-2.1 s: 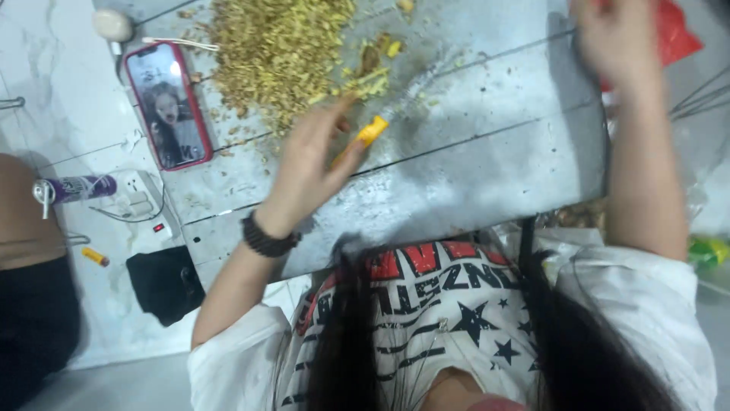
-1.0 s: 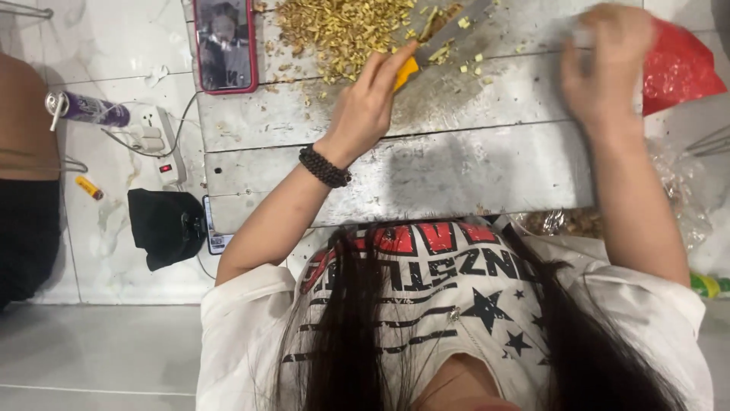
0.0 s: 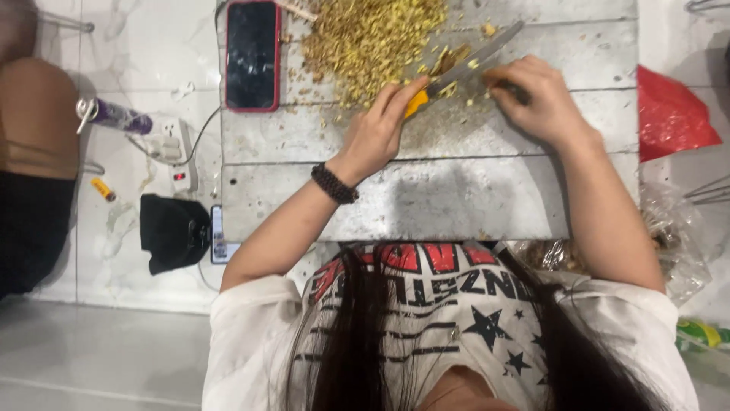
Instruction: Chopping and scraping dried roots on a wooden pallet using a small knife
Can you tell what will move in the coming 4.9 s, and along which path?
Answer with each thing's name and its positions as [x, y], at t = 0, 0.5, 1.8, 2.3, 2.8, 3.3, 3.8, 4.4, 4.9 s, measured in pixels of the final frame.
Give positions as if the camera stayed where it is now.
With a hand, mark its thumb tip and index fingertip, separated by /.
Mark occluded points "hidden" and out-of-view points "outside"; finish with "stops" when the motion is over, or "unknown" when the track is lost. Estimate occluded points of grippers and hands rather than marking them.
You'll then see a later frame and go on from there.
small knife with yellow handle: [454, 74] [452, 84] [436, 97] [444, 96] [439, 92] [442, 92] [440, 95] [445, 90] [436, 90]
left hand: [403, 107]/[421, 79] [401, 109]/[420, 77] [413, 123]/[408, 96] [414, 128]/[423, 100] [412, 122]/[420, 92] [411, 123]/[421, 94] [411, 120]/[420, 95] [415, 119]/[423, 93] [408, 119]/[412, 82]
right hand: [494, 92]/[485, 77] [488, 86]/[485, 78] [503, 83]/[497, 69] [478, 96]/[480, 87] [467, 106]/[471, 93] [475, 86]/[478, 86] [485, 84]/[485, 79] [485, 79]/[489, 76] [487, 72]/[489, 67]

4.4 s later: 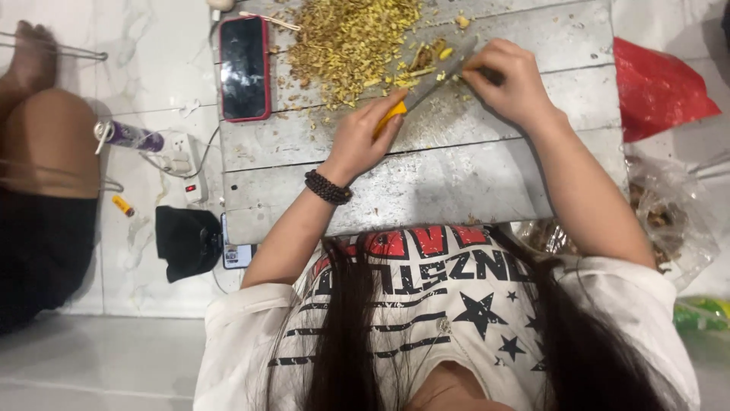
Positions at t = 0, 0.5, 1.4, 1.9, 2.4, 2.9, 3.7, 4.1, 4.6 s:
small knife with yellow handle: [424, 88] [413, 88] [412, 65] [415, 78] [411, 80] [416, 83] [419, 85] [423, 98] [420, 94]
left hand: [397, 118]/[402, 92] [388, 118]/[388, 82] [382, 119]/[383, 82] [384, 124]/[390, 88] [379, 125]/[381, 82] [382, 130]/[385, 89] [386, 127]/[395, 92] [383, 140]/[404, 100] [382, 139]/[402, 98]
right hand: [464, 75]/[467, 72] [465, 68]/[466, 63] [458, 81]/[460, 77] [454, 78]/[455, 76] [461, 73]/[462, 71] [489, 55]/[478, 44] [622, 13]/[612, 45] [543, 30]/[539, 17] [502, 51]/[496, 45]

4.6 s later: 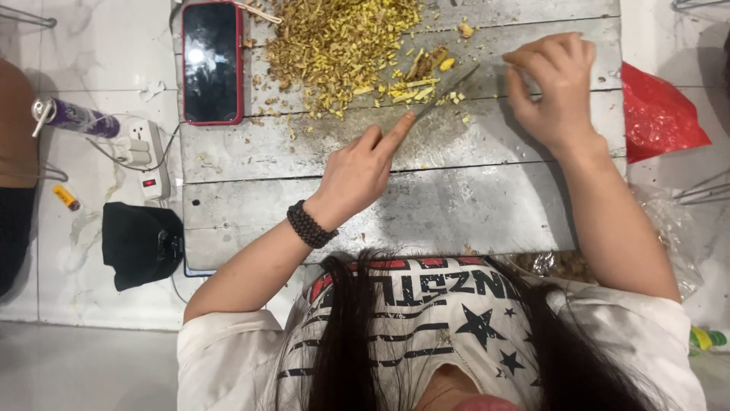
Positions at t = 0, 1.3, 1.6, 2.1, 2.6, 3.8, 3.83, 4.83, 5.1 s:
left hand: [384, 152]/[408, 111] [387, 138]/[397, 102] [384, 143]/[404, 108] [380, 156]/[409, 115] [381, 156]/[410, 118] [380, 153]/[411, 122] [381, 152]/[412, 122] [379, 157]/[403, 115] [390, 149]/[401, 113]
right hand: [510, 68]/[505, 62] [461, 101]/[463, 91] [464, 100]/[463, 90] [466, 93]/[466, 85] [472, 88]/[462, 74] [463, 91]/[452, 82] [460, 93]/[450, 86] [472, 88]/[457, 69] [470, 96]/[457, 91]

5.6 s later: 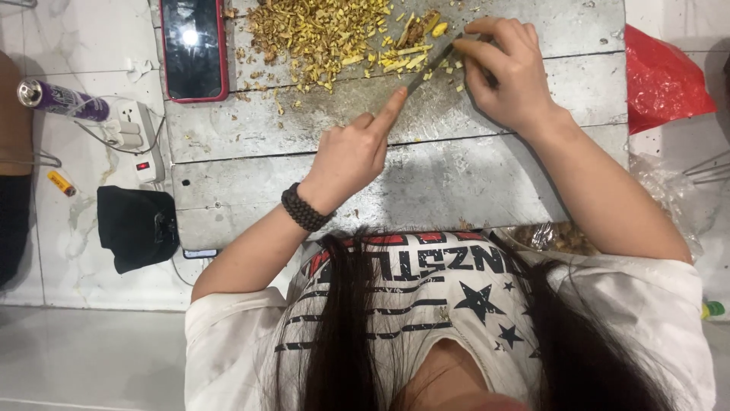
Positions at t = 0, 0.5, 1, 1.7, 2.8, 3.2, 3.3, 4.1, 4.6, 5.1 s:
small knife with yellow handle: [415, 82] [421, 79] [400, 63] [388, 38] [401, 71] [423, 70] stops
short pale root sliver: hidden hidden hidden [423, 49] [490, 36] [456, 47] stops
left hand: [379, 121]/[398, 82] [381, 126]/[407, 82] [371, 109]/[375, 64] [355, 96]/[358, 47] [367, 107]/[386, 70] [380, 117]/[409, 72] [382, 119]/[409, 73] stops
right hand: [470, 55]/[455, 42] [472, 58]/[461, 46] [463, 57]/[469, 46] [431, 56]/[435, 50] [491, 38]/[488, 31] [465, 54]/[462, 47] [465, 55]/[463, 50] [466, 54]/[464, 46] [468, 54]/[464, 45] [466, 54]/[469, 49]

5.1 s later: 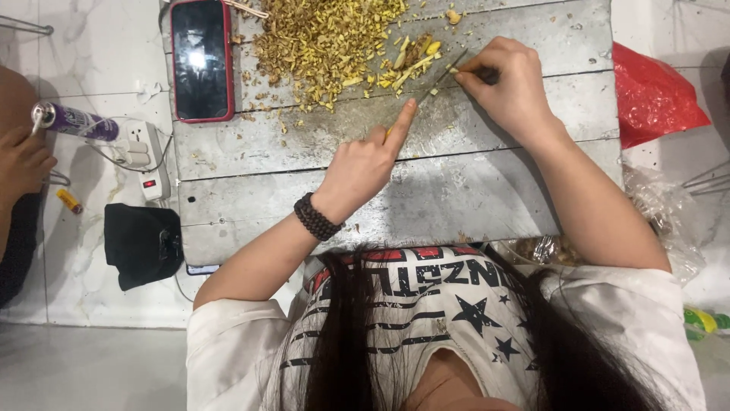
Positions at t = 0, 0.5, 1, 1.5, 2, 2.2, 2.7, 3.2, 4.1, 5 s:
thin yellow root sliver: hidden hidden hidden hidden hidden hidden hidden hidden [432, 58] [461, 77]
right hand: [462, 78]/[465, 74] [465, 80]/[465, 76] [466, 80]/[466, 76] [468, 78]/[465, 73] [468, 79]/[464, 71] [468, 80]/[465, 71] [471, 78]/[468, 71] [470, 82]/[467, 72] [438, 63]/[441, 56] [473, 85]/[470, 82]

